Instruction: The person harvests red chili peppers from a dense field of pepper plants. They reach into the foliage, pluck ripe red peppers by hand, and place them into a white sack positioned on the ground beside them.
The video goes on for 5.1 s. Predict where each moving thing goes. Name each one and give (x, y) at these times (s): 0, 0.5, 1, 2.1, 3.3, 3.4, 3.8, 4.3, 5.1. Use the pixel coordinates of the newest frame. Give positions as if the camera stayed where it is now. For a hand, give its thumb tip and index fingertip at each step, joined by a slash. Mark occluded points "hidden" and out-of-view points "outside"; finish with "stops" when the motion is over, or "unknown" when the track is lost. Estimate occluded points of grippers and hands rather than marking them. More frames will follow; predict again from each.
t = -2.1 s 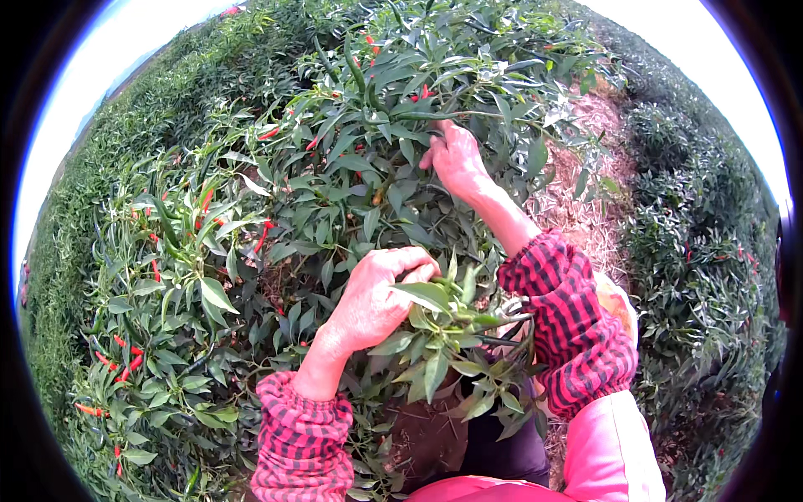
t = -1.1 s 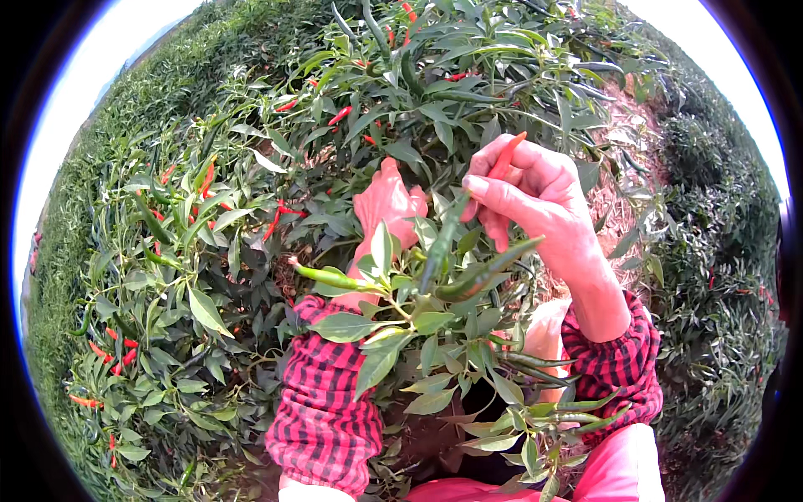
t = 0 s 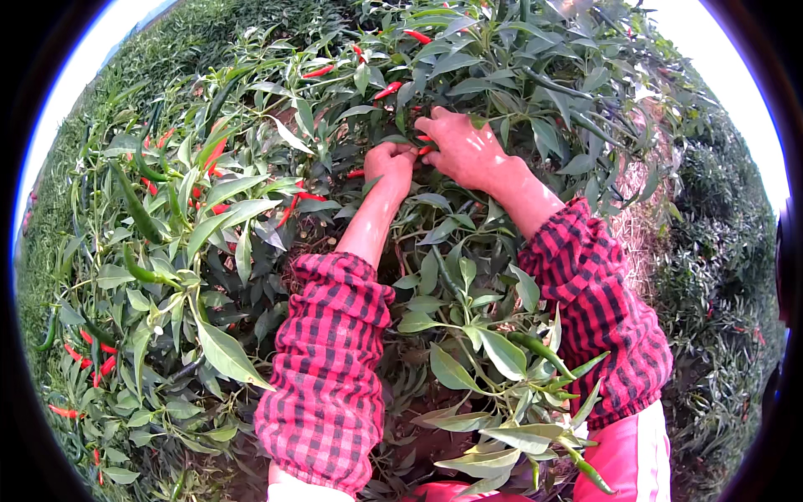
bunch of red chili peppers: (425, 146) (437, 135) hidden (469, 147) (420, 168) (404, 169) (382, 162) (375, 172) (343, 171)
left hand: (414, 151)/(414, 149) (434, 166)/(429, 161) (430, 167)/(420, 166) (436, 138)/(438, 132) (364, 175)/(360, 170) (327, 177)/(331, 179) (367, 188)/(376, 196) (364, 199)/(364, 200) (328, 167)/(319, 166)
right hand: (433, 156)/(425, 129) (428, 140)/(443, 142) (399, 106)/(398, 89) (461, 107)/(453, 116) (407, 172)/(409, 189) (392, 173)/(392, 191) (371, 168)/(368, 189) (368, 178)/(376, 188) (342, 188)/(348, 179)

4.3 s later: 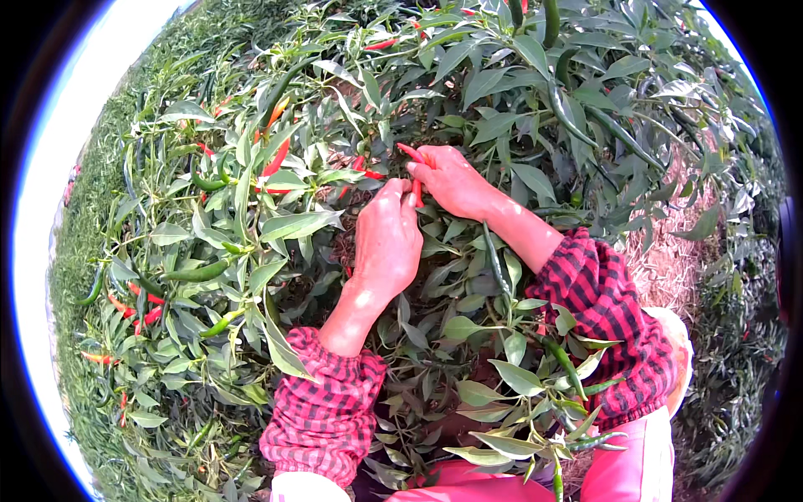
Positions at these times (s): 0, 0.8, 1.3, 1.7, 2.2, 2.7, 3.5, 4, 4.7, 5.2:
bunch of red chili peppers: (417, 161) (383, 158) (434, 129) (533, 192) (707, 408) (689, 393) (698, 382) hidden hidden hidden
red chili pepper: hidden hidden hidden hidden hidden hidden hidden (347, 266) (376, 245) (471, 423)
left hand: (404, 192)/(404, 193) (366, 156)/(357, 153) (373, 154)/(379, 173) (411, 155)/(465, 175) (725, 422)/(737, 361) (636, 425)/(632, 427) (550, 443)/(555, 436) (378, 354)/(370, 339) (386, 363)/(376, 351) (443, 412)/(458, 404)
right hand: (409, 167)/(418, 177) (383, 176)/(389, 166) (430, 130)/(425, 146) (540, 191)/(507, 201) (722, 399)/(702, 399) (712, 380)/(702, 374) (690, 379)/(694, 370) (457, 428)/(448, 415) (391, 262)/(398, 267) (503, 416)/(488, 410)

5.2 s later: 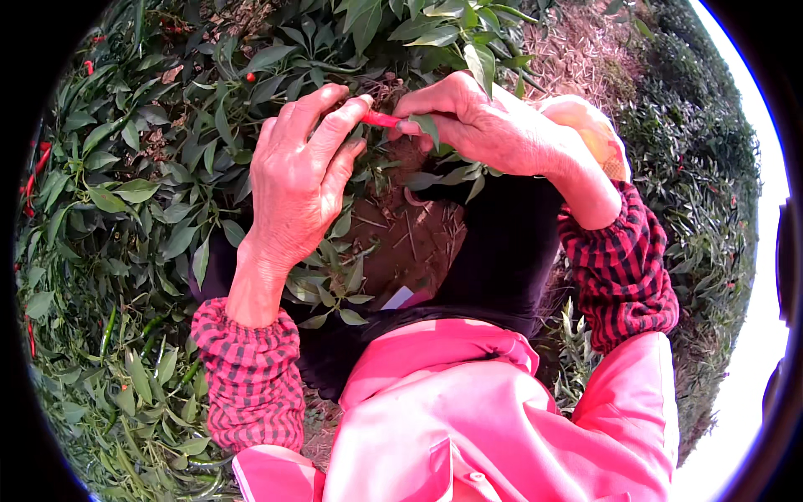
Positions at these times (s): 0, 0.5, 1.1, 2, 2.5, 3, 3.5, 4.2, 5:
red chili pepper: (380, 119) (498, 113) hidden hidden hidden hidden hidden hidden hidden
bunch of red chili peppers: hidden hidden hidden (88, 98) (103, 92) (119, 87) (122, 96) (124, 109) (135, 75)
leafy branch with orange and green peppers: hidden hidden (32, 241) (39, 220) (37, 213) (40, 229) (42, 240) (48, 258) (52, 253)
left hand: (345, 140)/(358, 102) (459, 119)/(462, 113) (118, 236)/(100, 233) (96, 126)/(83, 118) (100, 111)/(91, 112) (98, 125)/(88, 126) (107, 128)/(95, 126) (96, 139)/(91, 140) (109, 152)/(89, 148)
right hand: (423, 124)/(404, 130) (543, 119)/(526, 101) (274, 222)/(224, 196) (76, 96)/(82, 99) (86, 104)/(87, 104) (95, 93)/(111, 88) (89, 101)/(101, 95) (91, 139)/(110, 131) (107, 105)/(117, 100)

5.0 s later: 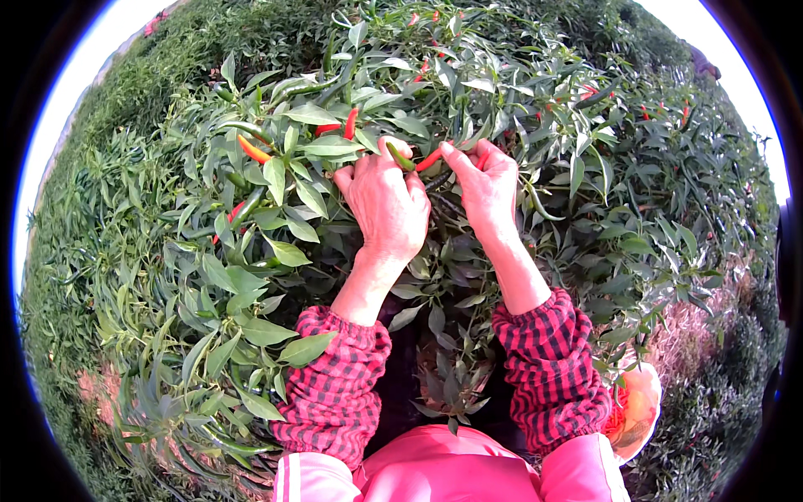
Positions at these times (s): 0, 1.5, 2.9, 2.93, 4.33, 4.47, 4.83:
bunch of red chili peppers: (477, 163) (457, 160) (421, 128) (424, 125) (423, 197) (425, 196) (524, 247)
leafy branch with orange and green peppers: (291, 153) (295, 150) (323, 129) (338, 154) (340, 229) (335, 226) (332, 188)
left hand: (410, 175)/(407, 155) (407, 167)/(401, 152) (337, 155)/(344, 140) (341, 159)/(348, 142) (346, 229)/(344, 197) (343, 230)/(340, 198) (365, 228)/(357, 193)
right hand: (443, 149)/(449, 156) (427, 162)/(428, 152) (399, 132)/(414, 126) (404, 137)/(417, 131) (397, 218)/(387, 216) (403, 202)/(394, 202) (522, 244)/(528, 243)

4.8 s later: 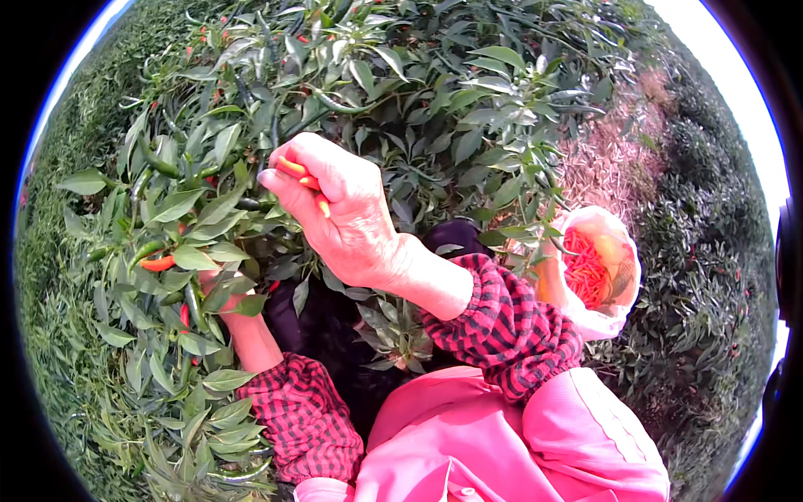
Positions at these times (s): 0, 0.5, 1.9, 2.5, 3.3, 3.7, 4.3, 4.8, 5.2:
handful of red chili peppers: hidden hidden (315, 265) (311, 275) (307, 282) hidden hidden hidden hidden
long red chili pepper: (272, 287) (272, 287) (272, 287) (272, 287) (272, 287) (262, 276) (306, 273) (325, 278) (463, 283)
leafy branch with orange and green peppers: (182, 232) (178, 216) (254, 244) (319, 210) hidden hidden hidden hidden hidden
left hand: (215, 246)/(199, 223) (204, 245)/(172, 227) (244, 250)/(240, 205) (328, 245)/(311, 221) (263, 293)/(256, 279) (242, 296)/(248, 292) (291, 292)/(297, 289) (313, 295)/(320, 310) (274, 286)/(267, 286)
right hand: (300, 179)/(307, 173) (592, 227)/(592, 208) (305, 270)/(274, 255) (349, 234)/(334, 211) (296, 290)/(294, 303) (279, 280)/(289, 291) (305, 274)/(293, 267) (325, 263)/(319, 275) (476, 298)/(474, 282)

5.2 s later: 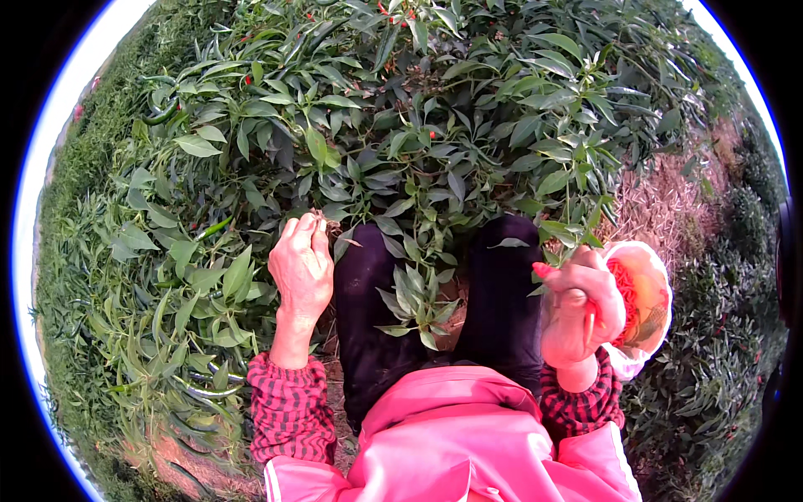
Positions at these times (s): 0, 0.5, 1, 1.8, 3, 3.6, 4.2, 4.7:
leafy branch with green peppers: hidden hidden hidden hidden (232, 142) (331, 278) (358, 268) hidden
leafy branch with red and green peppers: hidden hidden hidden hidden hidden (193, 147) (196, 165) (218, 202)
left hand: (331, 232)/(323, 230) (533, 437)/(554, 408) (571, 392)/(602, 317) (323, 279)/(282, 266) (269, 198)/(259, 164) (172, 95)/(178, 94) (209, 164)/(209, 157) (218, 191)/(208, 190)
right hand: (560, 287)/(560, 270) (607, 269)/(610, 249) (484, 207)/(476, 201) (388, 256)/(376, 252) (208, 85)/(223, 84) (296, 249)/(289, 234) (317, 226)/(304, 206) (247, 163)/(235, 155)

